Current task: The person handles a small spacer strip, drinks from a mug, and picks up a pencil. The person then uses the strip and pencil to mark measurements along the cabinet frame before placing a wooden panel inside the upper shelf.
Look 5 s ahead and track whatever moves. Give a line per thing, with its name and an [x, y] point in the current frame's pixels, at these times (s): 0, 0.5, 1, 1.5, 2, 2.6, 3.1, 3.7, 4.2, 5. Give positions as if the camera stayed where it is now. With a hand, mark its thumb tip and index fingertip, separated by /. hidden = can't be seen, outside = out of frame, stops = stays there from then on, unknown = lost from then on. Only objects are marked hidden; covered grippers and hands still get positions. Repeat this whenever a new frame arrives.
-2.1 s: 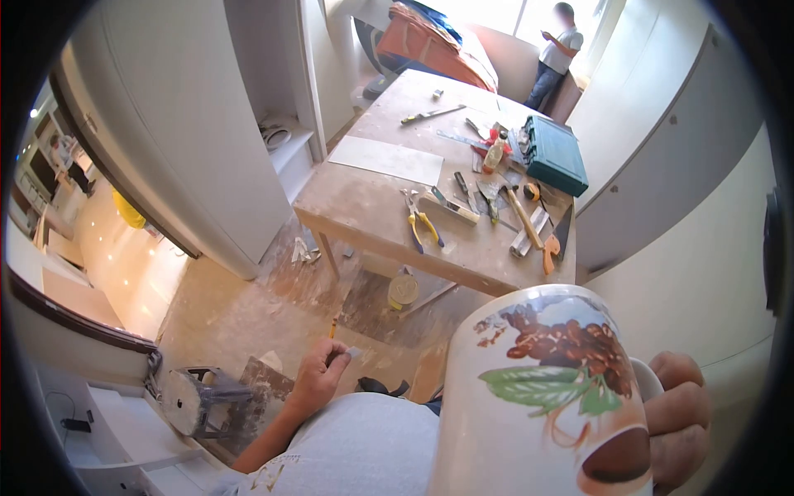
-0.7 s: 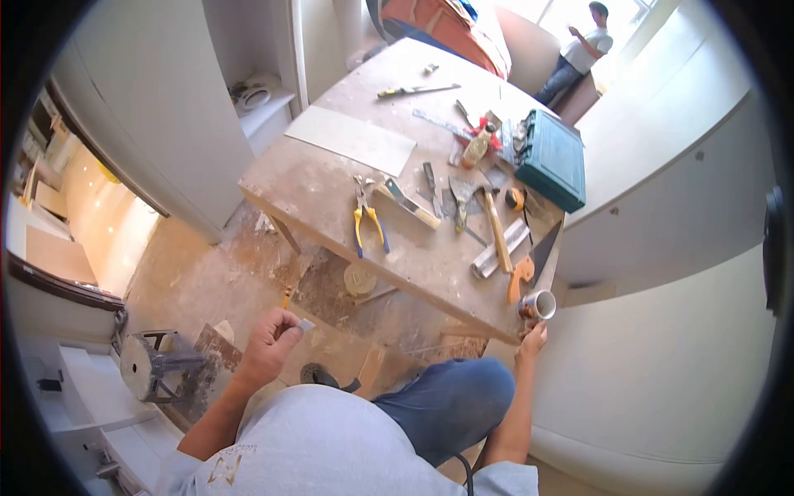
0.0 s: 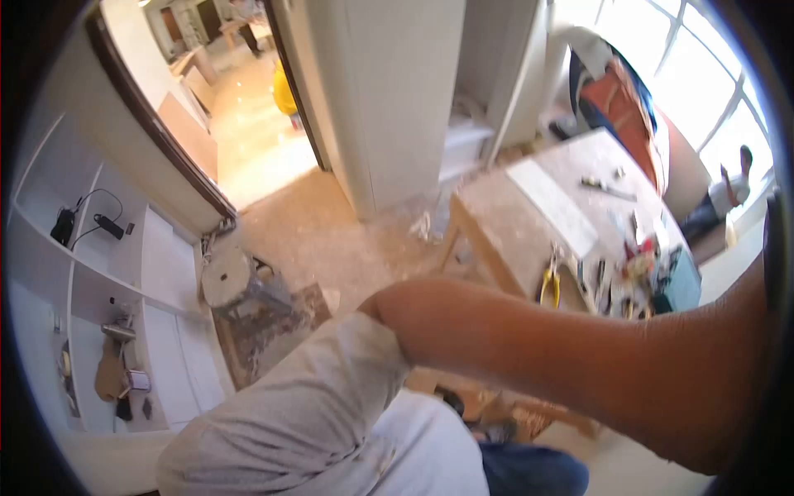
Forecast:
yellow pencil: hidden hidden hidden hidden hidden hidden hidden [565, 332] [576, 417] outside
small white spacer strip: hidden hidden hidden hidden hidden hidden hidden [570, 346] [586, 339] [535, 273]
right hand: [651, 409]/[660, 388] [637, 425]/[648, 406] [646, 460]/[660, 440] unknown

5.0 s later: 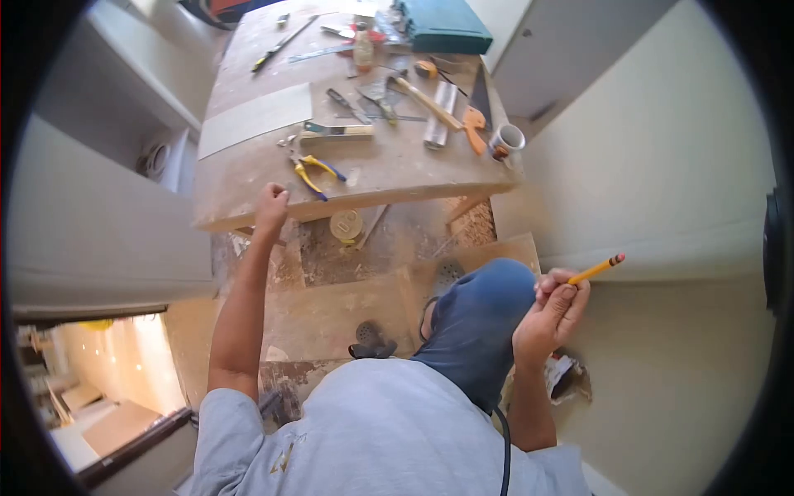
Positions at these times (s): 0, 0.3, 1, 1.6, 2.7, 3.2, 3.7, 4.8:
yellow pencil: [586, 274] [608, 301] [570, 238] [548, 198] hidden [178, 199] hidden hidden
small white spacer strip: [273, 198] [272, 190] [282, 360] [304, 450] hidden hidden hidden hidden
left hand: [292, 185]/[291, 186] [271, 188]/[271, 187] [260, 225]/[261, 227] [301, 449]/[300, 451] [183, 273]/[183, 274] [186, 195]/[184, 193] [187, 205]/[185, 202] unknown
right hand: [575, 281]/[558, 276] [589, 303]/[572, 299] [547, 250]/[532, 242] [511, 238]/[504, 212] [272, 286]/[274, 293] [338, 211]/[335, 217] [307, 183]/[307, 187] unknown

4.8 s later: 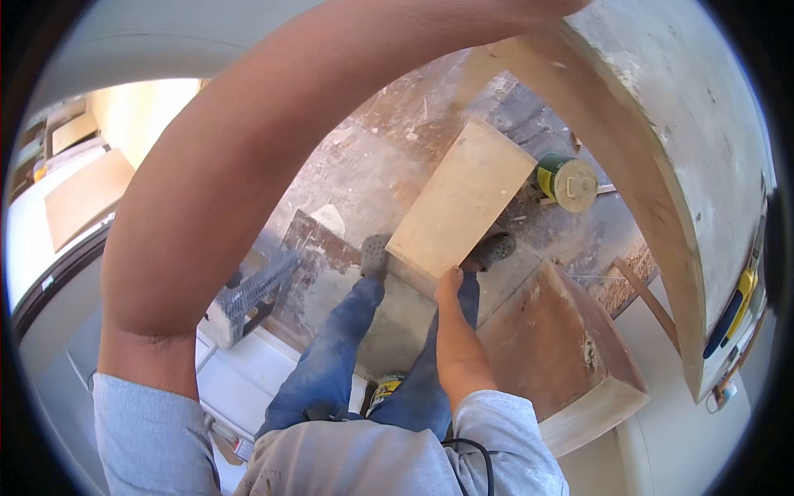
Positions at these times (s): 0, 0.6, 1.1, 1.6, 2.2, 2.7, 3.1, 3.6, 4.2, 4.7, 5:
light plywood box: hidden [482, 210] [566, 265] [566, 265] [566, 265] [566, 265] [566, 265] [566, 265] [566, 265] hidden hidden

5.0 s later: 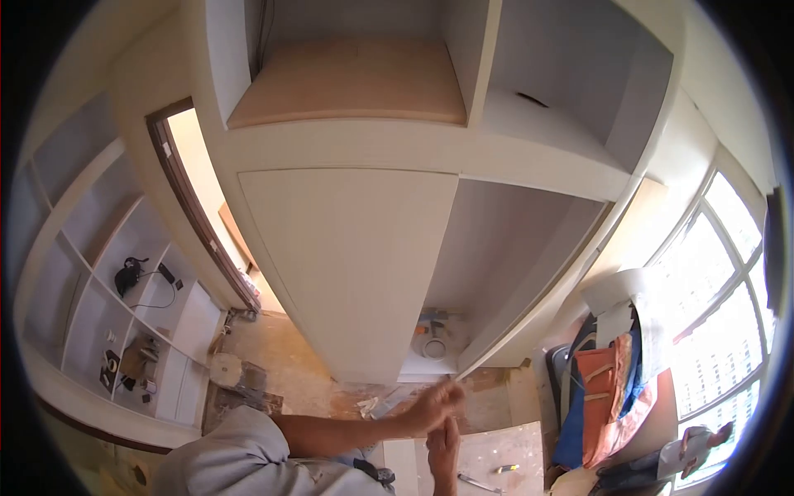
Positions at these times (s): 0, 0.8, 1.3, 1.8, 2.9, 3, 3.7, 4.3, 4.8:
yellow pencil: [447, 425] [465, 440] [492, 411] [479, 388] [484, 392] [484, 383] [479, 374] [517, 245] [480, 123]
small white spacer strip: hidden [443, 111] [446, 105] [446, 101] hidden hidden hidden hidden [473, 114]
left hand: [460, 393]/[460, 391] [433, 107]/[432, 107] [439, 105]/[432, 105] [443, 104]/[438, 105] [469, 122]/[465, 124] [472, 121]/[466, 124] [472, 116]/[462, 118] [473, 118]/[466, 118] [472, 114]/[466, 109]
right hand: [440, 421]/[433, 420] [466, 452]/[461, 450] [495, 424]/[490, 423] [487, 398]/[481, 397] [489, 403]/[484, 402] [489, 397]/[485, 396] [485, 386]/[480, 384] [510, 267]/[506, 269] [469, 129]/[473, 131]

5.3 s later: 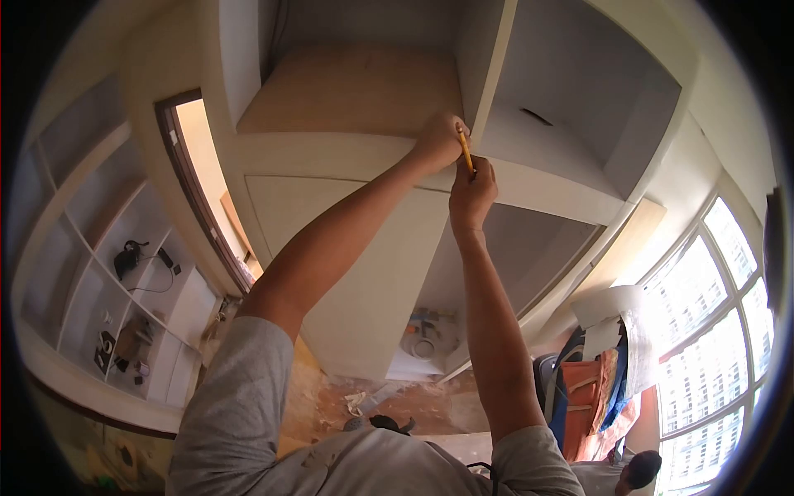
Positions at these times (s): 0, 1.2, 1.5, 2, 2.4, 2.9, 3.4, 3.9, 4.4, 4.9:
yellow pencil: [466, 151] [460, 147] [489, 172] [468, 212] [454, 210] [489, 162] [510, 175] [503, 176] [471, 179] [454, 167]
small white spacer strip: hidden hidden hidden [464, 147] [459, 155] [474, 152] [490, 149] [465, 157] [462, 154] [465, 147]
left hand: [471, 140]/[465, 135] [467, 130]/[466, 132] [462, 133]/[467, 134] [459, 135]/[465, 135] [465, 136]/[467, 136] [466, 135]/[466, 136] [463, 121]/[462, 115] [464, 154]/[457, 155] [463, 143]/[461, 142] [462, 138]/[463, 135]
right hand: [463, 154]/[468, 157] [465, 156]/[468, 152] [480, 173]/[481, 168] [460, 181]/[462, 168] [449, 180]/[456, 166] [475, 154]/[481, 154] [489, 154]/[489, 159] [466, 159]/[460, 165] [463, 161]/[465, 159] [463, 158]/[468, 156]

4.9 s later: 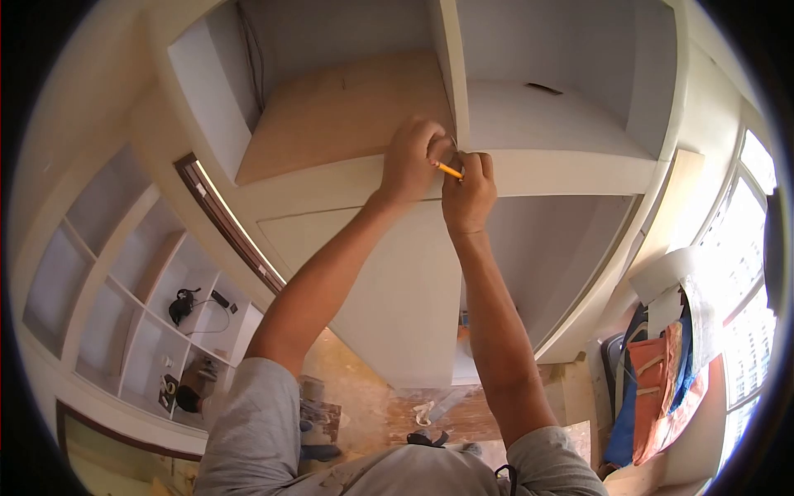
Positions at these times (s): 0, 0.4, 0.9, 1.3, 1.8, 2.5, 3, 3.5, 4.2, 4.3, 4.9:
yellow pencil: [449, 171] [448, 165] [447, 167] [493, 205] [461, 219] [455, 216] [453, 214] stops
left hand: [446, 138]/[447, 134] [460, 135]/[456, 142] stops
right hand: [456, 159]/[460, 155] [452, 158]/[457, 154] [454, 157]/[459, 151] [475, 183]/[476, 182] [453, 191]/[459, 174] [451, 186]/[455, 164] stops

